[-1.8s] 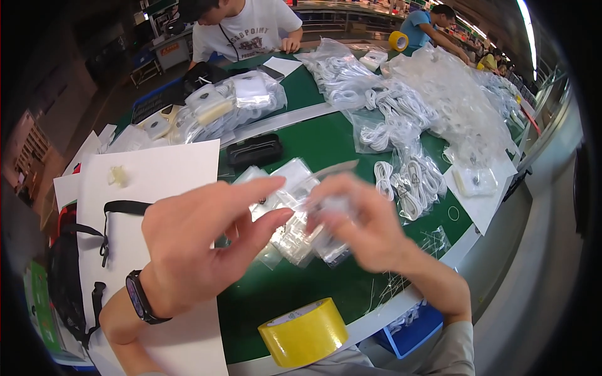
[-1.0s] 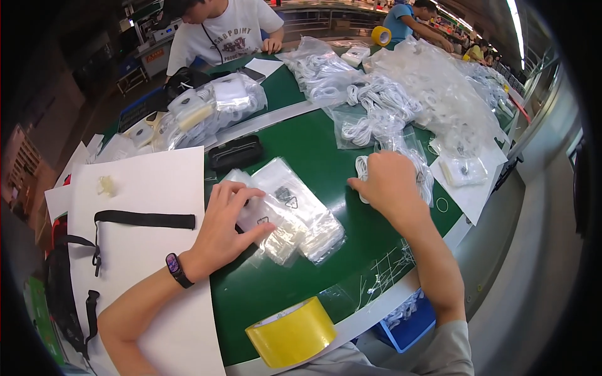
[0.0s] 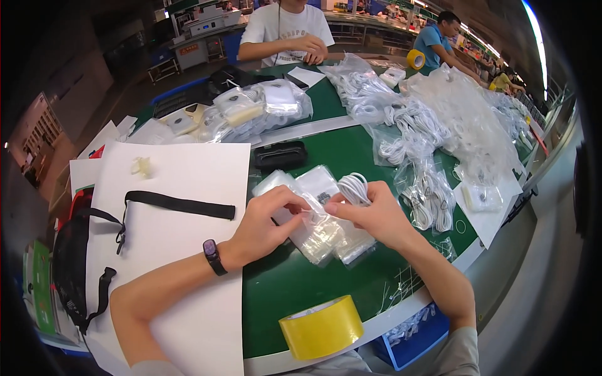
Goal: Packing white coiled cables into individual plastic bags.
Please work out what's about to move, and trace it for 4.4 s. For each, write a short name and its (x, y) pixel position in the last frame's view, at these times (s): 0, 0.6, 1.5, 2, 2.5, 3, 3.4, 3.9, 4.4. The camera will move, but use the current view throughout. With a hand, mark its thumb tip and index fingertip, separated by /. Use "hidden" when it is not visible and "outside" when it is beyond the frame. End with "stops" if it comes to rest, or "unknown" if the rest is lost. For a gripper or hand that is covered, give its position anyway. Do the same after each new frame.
white coiled cable: (355, 190) (331, 222) (359, 202) (385, 178) (350, 208) (329, 242) (324, 210) (319, 215) (317, 219)
small clear plastic bag: (301, 221) (290, 238) (290, 258) (291, 246) (291, 251) (301, 245) (282, 247) (294, 233) (303, 226)
left hand: (299, 214)/(302, 203) (313, 218)/(311, 229) (320, 227)/(318, 228) (311, 218)/(319, 222) (314, 227)/(322, 225) (328, 237)/(332, 231) (321, 219)/(325, 211) (312, 201)/(325, 204) (316, 201)/(329, 199)
right hand: (331, 205)/(330, 207) (320, 239)/(325, 204) (333, 215)/(335, 213) (375, 168)/(366, 172) (351, 211)/(349, 196) (335, 228)/(332, 208) (343, 207)/(340, 180) (338, 210)/(335, 187) (338, 215)/(331, 203)

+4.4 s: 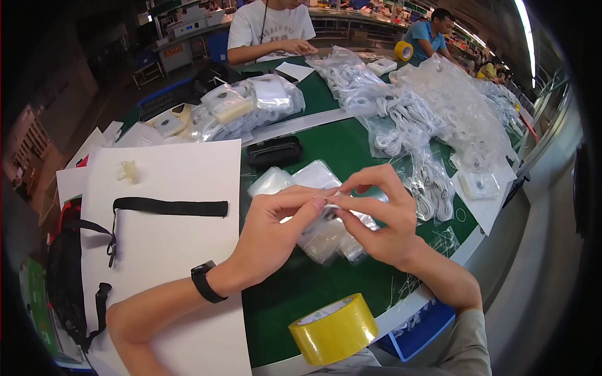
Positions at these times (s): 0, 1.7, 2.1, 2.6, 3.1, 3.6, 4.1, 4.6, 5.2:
white coiled cable: (322, 218) (336, 224) (336, 217) (330, 245) (331, 252) (340, 255) (329, 246) (322, 246) (323, 246)
small clear plastic bag: (318, 228) (328, 212) (333, 224) (330, 236) (331, 244) (340, 248) (327, 239) (321, 242) (322, 243)
left hand: (318, 198)/(331, 195) (314, 184)/(326, 176) (335, 221)/(332, 195) (330, 214)/(337, 206) (327, 213)/(336, 204) (336, 232)/(346, 218) (314, 206)/(323, 201) (300, 209)/(310, 210) (302, 212)/(312, 213)
right hand: (341, 211)/(335, 200) (345, 212)/(336, 206) (351, 196)/(337, 192) (346, 203)/(339, 201) (343, 208)/(335, 194) (350, 212)/(352, 207) (441, 206)/(436, 207) (390, 295)/(393, 282) (377, 344)/(390, 293)

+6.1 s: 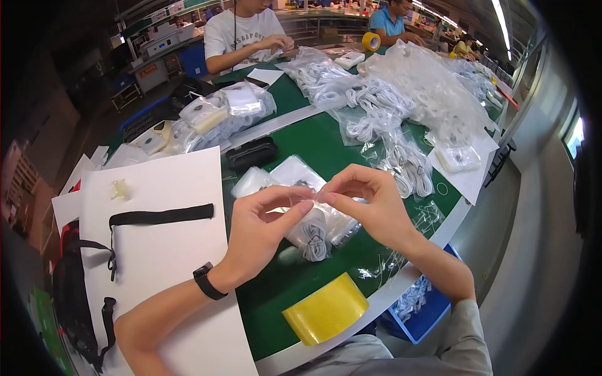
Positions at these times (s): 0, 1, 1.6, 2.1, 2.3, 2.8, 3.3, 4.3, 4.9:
white coiled cable: (314, 237) (318, 230) (319, 228) (325, 226) (324, 230) (330, 232) (326, 236) (320, 231) (313, 223)
small clear plastic bag: (312, 230) (315, 223) (318, 222) (323, 221) (324, 223) (332, 227) (333, 227) (323, 224) (313, 205)
left hand: (304, 202)/(309, 193) (297, 198)/(301, 193) (300, 202)/(306, 193) (317, 217)/(322, 196) (319, 221)/(323, 204) (329, 233)/(330, 211) (334, 241)/(331, 234) (323, 239)/(322, 232) (320, 223)/(315, 225)
right hand: (328, 199)/(324, 192) (331, 200)/(334, 194) (338, 200)/(332, 191) (341, 198)/(332, 187) (335, 201)/(326, 185) (336, 202)/(337, 197) (344, 182)/(337, 182) (338, 172)/(337, 163) (344, 178)/(331, 151)

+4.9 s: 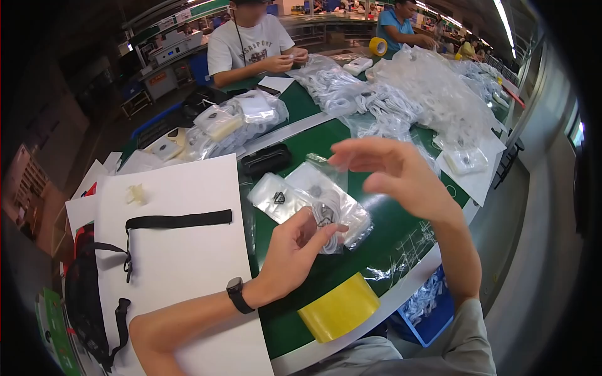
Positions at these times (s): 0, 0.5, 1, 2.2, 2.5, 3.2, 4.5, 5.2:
white coiled cable: (326, 227) (323, 214) (327, 215) (337, 240) (338, 239) (330, 231) (327, 217) (313, 209)
small clear plastic bag: (326, 209) (324, 198) (326, 210) (340, 230) (339, 231) (331, 228) (328, 215) (313, 209)
left hand: (333, 226)/(328, 228) (332, 214)/(326, 197) (309, 195)/(318, 189) (344, 245)/(350, 235) (345, 243)/(350, 237) (339, 243)/(341, 235) (337, 230)/(340, 212) (311, 194)/(324, 195)
right hand: (356, 183)/(343, 157) (338, 192)/(335, 190) (344, 187)/(331, 189) (331, 209)/(311, 209) (336, 213)/(313, 199) (351, 185)/(345, 173) (348, 224)/(335, 210) (337, 223)/(338, 195)

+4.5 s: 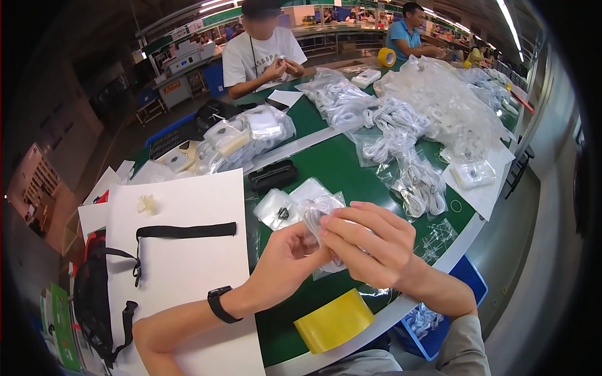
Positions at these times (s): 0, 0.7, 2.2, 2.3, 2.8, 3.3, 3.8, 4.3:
white coiled cable: (323, 235) (321, 224) (336, 211) (343, 209) (345, 215) (434, 219) (291, 266) (260, 275)
small clear plastic bag: (324, 233) (310, 227) (327, 222) (330, 221) (319, 212) (405, 210) (273, 259) (258, 251)
left hand: (333, 247)/(339, 229) (307, 212)/(323, 213) (311, 224)/(317, 228) (309, 224)/(322, 228) (314, 225)/(323, 217) (318, 255)/(312, 258) (308, 262)/(302, 248) (321, 257)/(320, 236)
right hand: (343, 241)/(330, 228) (332, 241)/(333, 214) (338, 218)/(335, 219) (343, 212)/(339, 216) (338, 220)/(338, 219) (411, 197)/(405, 202) (395, 194)/(398, 177) (421, 171)/(430, 168)

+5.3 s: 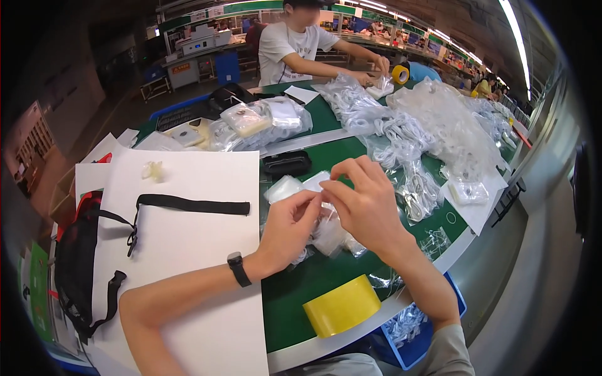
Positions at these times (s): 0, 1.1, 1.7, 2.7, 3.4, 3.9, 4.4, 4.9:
bagged white coiled cable: (329, 230) (328, 239) (333, 246) (327, 234) (336, 234) stops
left hand: (320, 201)/(326, 202) (328, 218)/(333, 222) (330, 226)/(335, 231) (336, 210)/(339, 204) (327, 209)/(332, 207) (322, 213)/(329, 212) (312, 220)/(326, 216) (309, 225)/(319, 226)
right hand: (333, 193)/(330, 184) (403, 189)/(400, 191) (378, 314)/(376, 298) (344, 203)/(339, 200) (343, 206)/(341, 206) (344, 215)/(340, 216) (353, 224)/(342, 220) (352, 222)/(344, 222)

